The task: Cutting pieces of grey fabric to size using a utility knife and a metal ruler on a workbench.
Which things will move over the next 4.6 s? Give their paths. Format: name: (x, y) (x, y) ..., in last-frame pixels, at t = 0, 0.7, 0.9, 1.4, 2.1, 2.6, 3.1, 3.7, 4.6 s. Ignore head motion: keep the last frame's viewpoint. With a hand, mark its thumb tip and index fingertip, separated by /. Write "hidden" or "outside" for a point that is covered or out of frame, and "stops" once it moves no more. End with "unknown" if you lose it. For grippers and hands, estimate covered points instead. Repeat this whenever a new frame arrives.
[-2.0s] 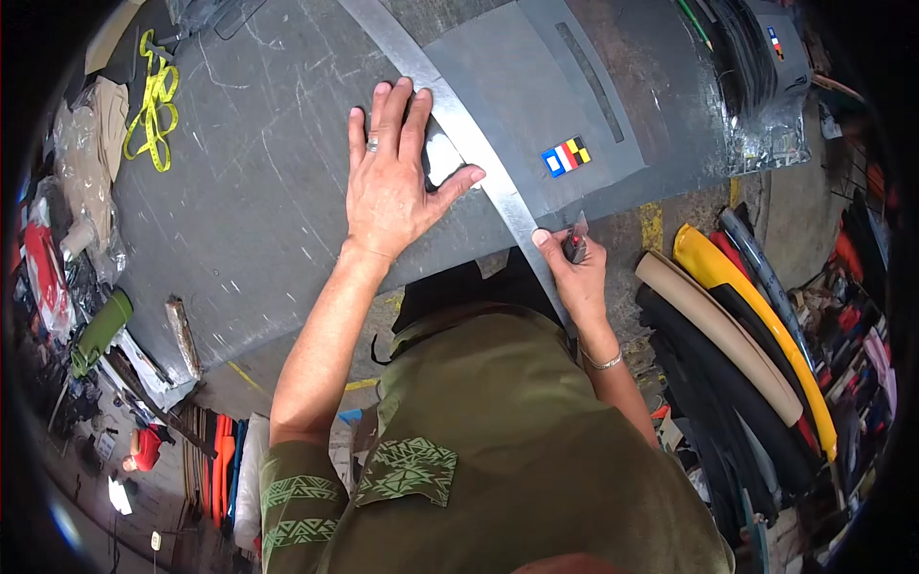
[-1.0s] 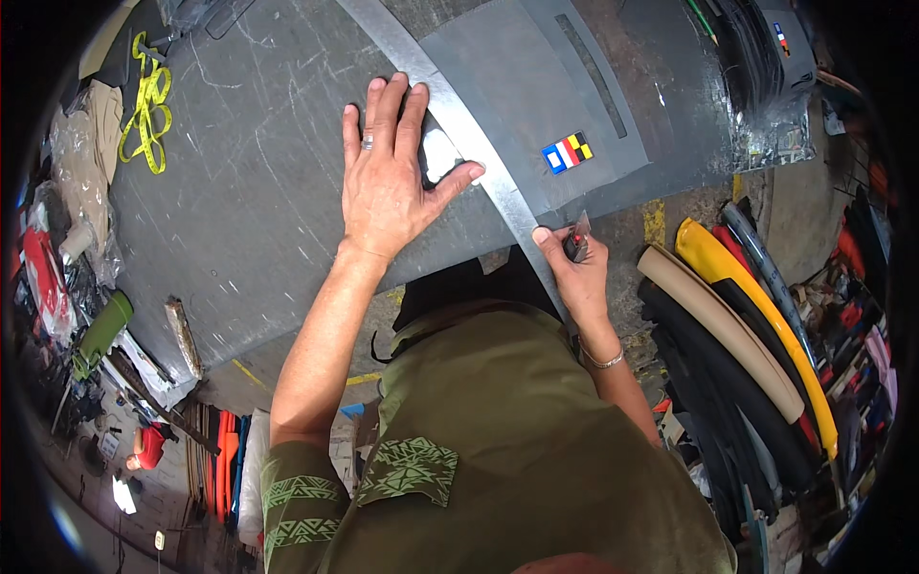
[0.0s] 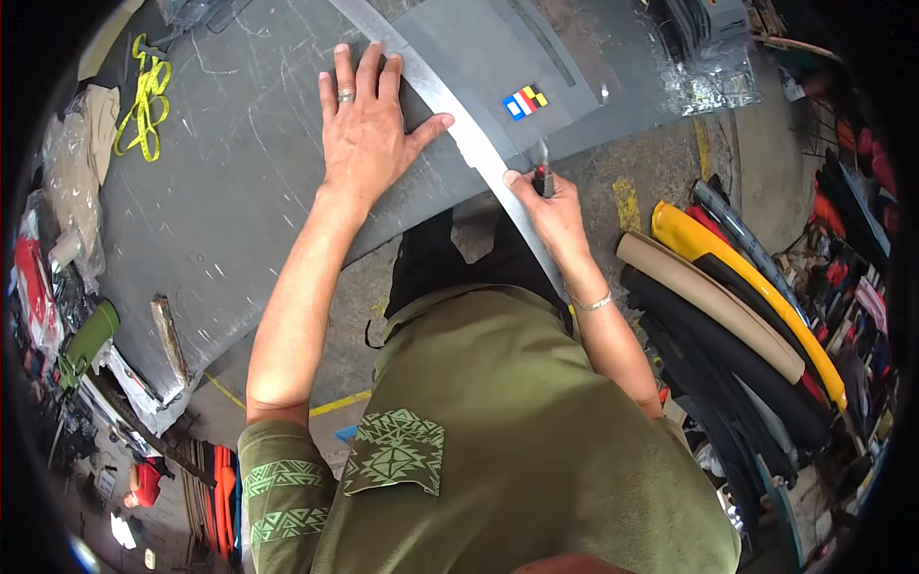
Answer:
long metal ruler: (454, 118) (429, 102) (424, 99) (426, 102) (431, 107) (447, 117) (454, 123) (455, 124) (466, 132)
black and red utility knife: (544, 174) (610, 260) (609, 255) (604, 236) (592, 196) (530, 149) (536, 154) (546, 163) (441, 65)
right hand: (513, 177)/(525, 195) (603, 261)/(606, 273) (613, 288)/(618, 292) (630, 271)/(631, 275) (578, 197)/(571, 199) (502, 161)/(505, 165) (507, 165)/(508, 172) (519, 172)/(531, 174) (460, 81)/(447, 48)

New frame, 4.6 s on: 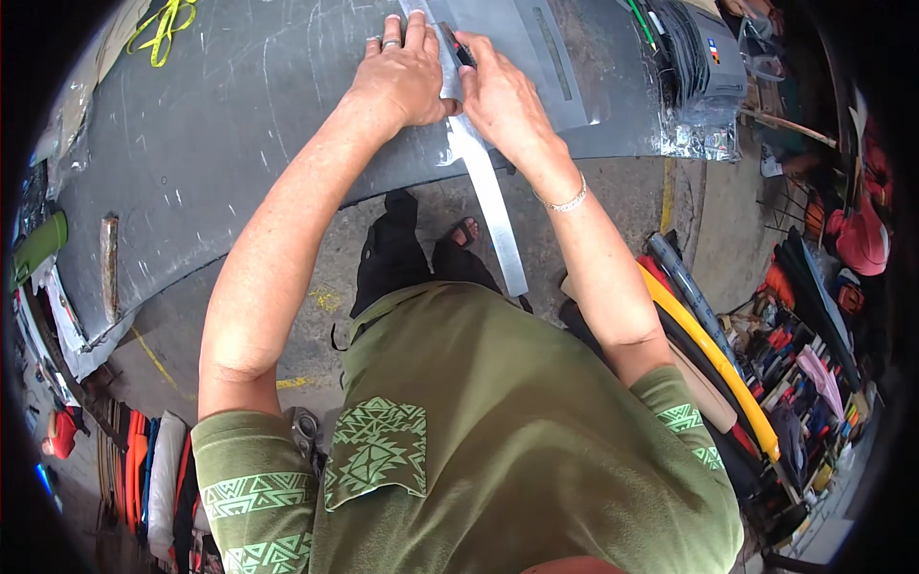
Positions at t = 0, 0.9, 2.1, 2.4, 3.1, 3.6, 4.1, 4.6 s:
black and red utility knife: (459, 50) (460, 50) (502, 151) (516, 153) (616, 74) (487, 102) (477, 101) (473, 102)
left hand: (456, 103)/(430, 26) (433, 102)/(419, 35) unknown
right hand: (471, 69)/(470, 37) (479, 65)/(469, 33) (507, 173)/(503, 135) (527, 167)/(540, 126) (677, 32)/(648, 22) outside/(452, 26) outside/(450, 6) outside/(449, 3)

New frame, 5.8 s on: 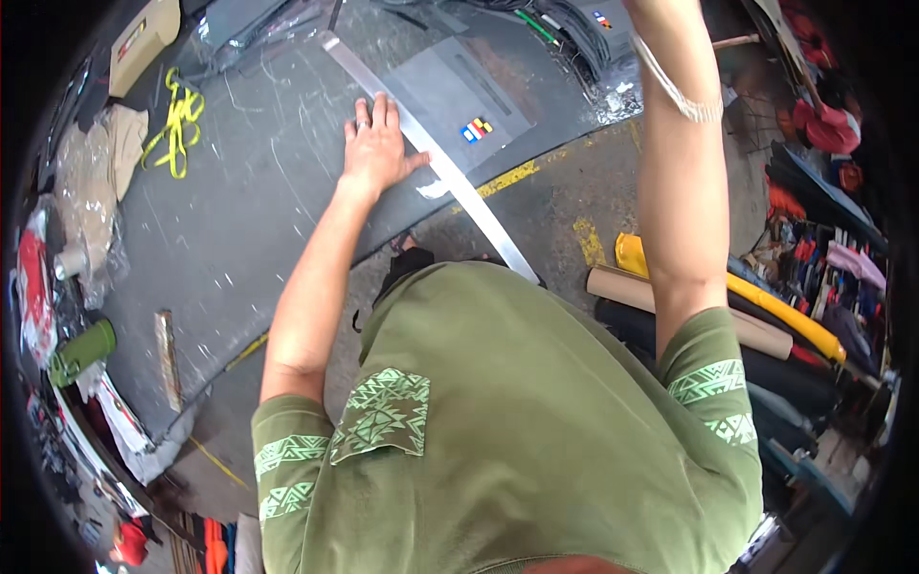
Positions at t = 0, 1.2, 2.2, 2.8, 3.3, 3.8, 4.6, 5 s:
long metal ruler: (429, 154) (490, 103) (438, 130) (427, 147) stops
black and red utility knife: hidden (578, 192) (512, 198) (497, 195) (502, 191) stops
grey fabric panel with flag patch: (454, 108) (464, 94) (473, 94) stops
left hand: (431, 157)/(392, 99) (440, 171)/(420, 144) (414, 158)/(382, 127) (421, 138)/(388, 99) (423, 142)/(393, 105) stops

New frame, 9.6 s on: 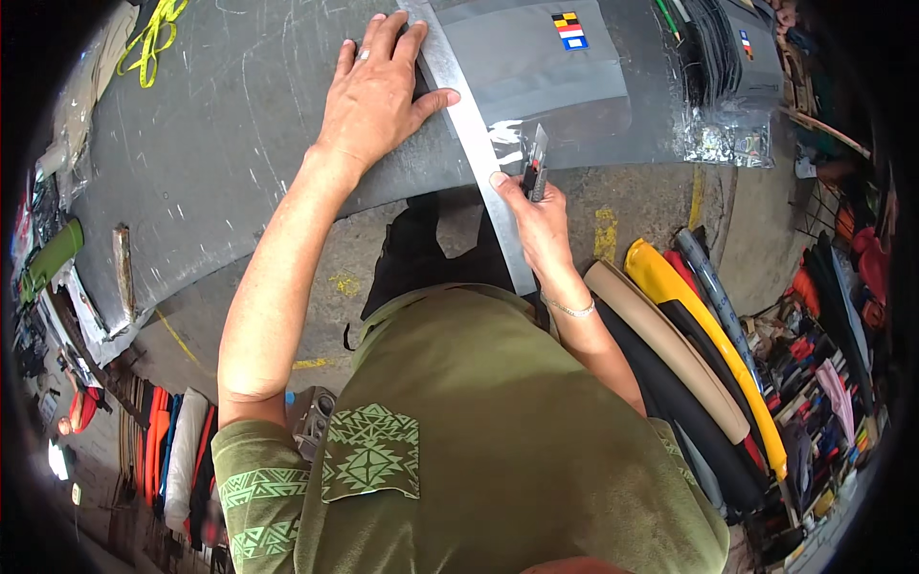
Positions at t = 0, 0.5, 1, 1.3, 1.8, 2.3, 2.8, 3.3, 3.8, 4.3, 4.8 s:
long metal ruler: (462, 108) (469, 122) (473, 120) (469, 122) (469, 122) (471, 128) stops
black and red utility knife: (536, 172) (563, 181) (528, 170) (527, 172) (526, 169) (537, 171) (504, 152) (503, 149) (501, 143) (502, 146) (605, 158)
left hand: (459, 95)/(423, 23) (474, 102)/(450, 24) (490, 105)/(468, 14) (459, 107)/(435, 25) (459, 108)/(433, 27) (464, 113)/(433, 27) (465, 113)/(432, 30) unknown
right hand: (500, 175)/(507, 193) (539, 181)/(562, 168) (504, 177)/(503, 181) (504, 176)/(502, 180) (505, 176)/(503, 183) (527, 189)/(543, 151) (515, 175)/(513, 127) (515, 173)/(512, 126) (521, 171)/(511, 123) (523, 176)/(509, 126) (619, 126)/(606, 79)

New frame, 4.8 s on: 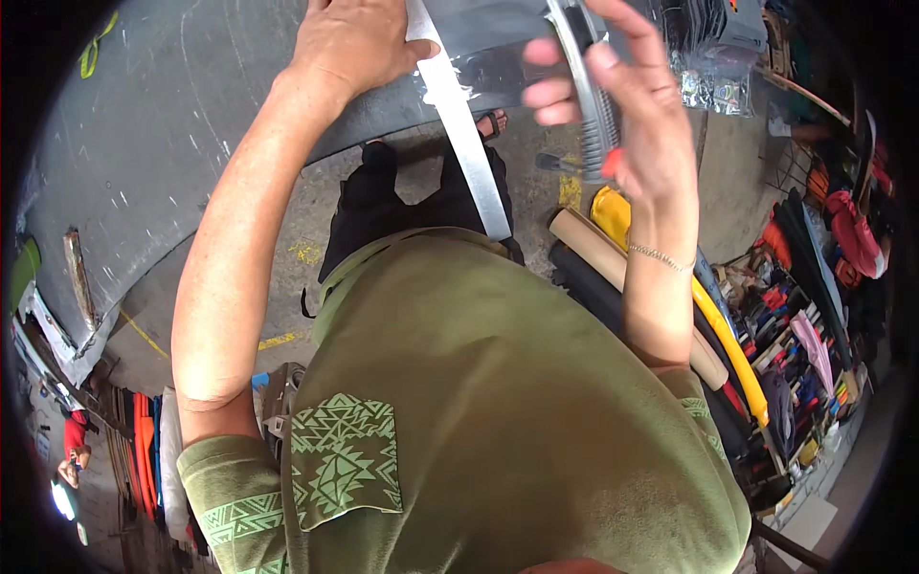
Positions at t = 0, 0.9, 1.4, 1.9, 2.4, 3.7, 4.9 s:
long metal ruler: (437, 69) (432, 66) (437, 72) (438, 70) (440, 72) (444, 70) (419, 17)
black and red utility knife: (589, 86) (484, 1) (439, 27) (444, 30) (444, 31) (447, 22) (496, 150)
right hand: (606, 52)/(589, 7) outside outside outside outside outside (486, 161)/(509, 156)

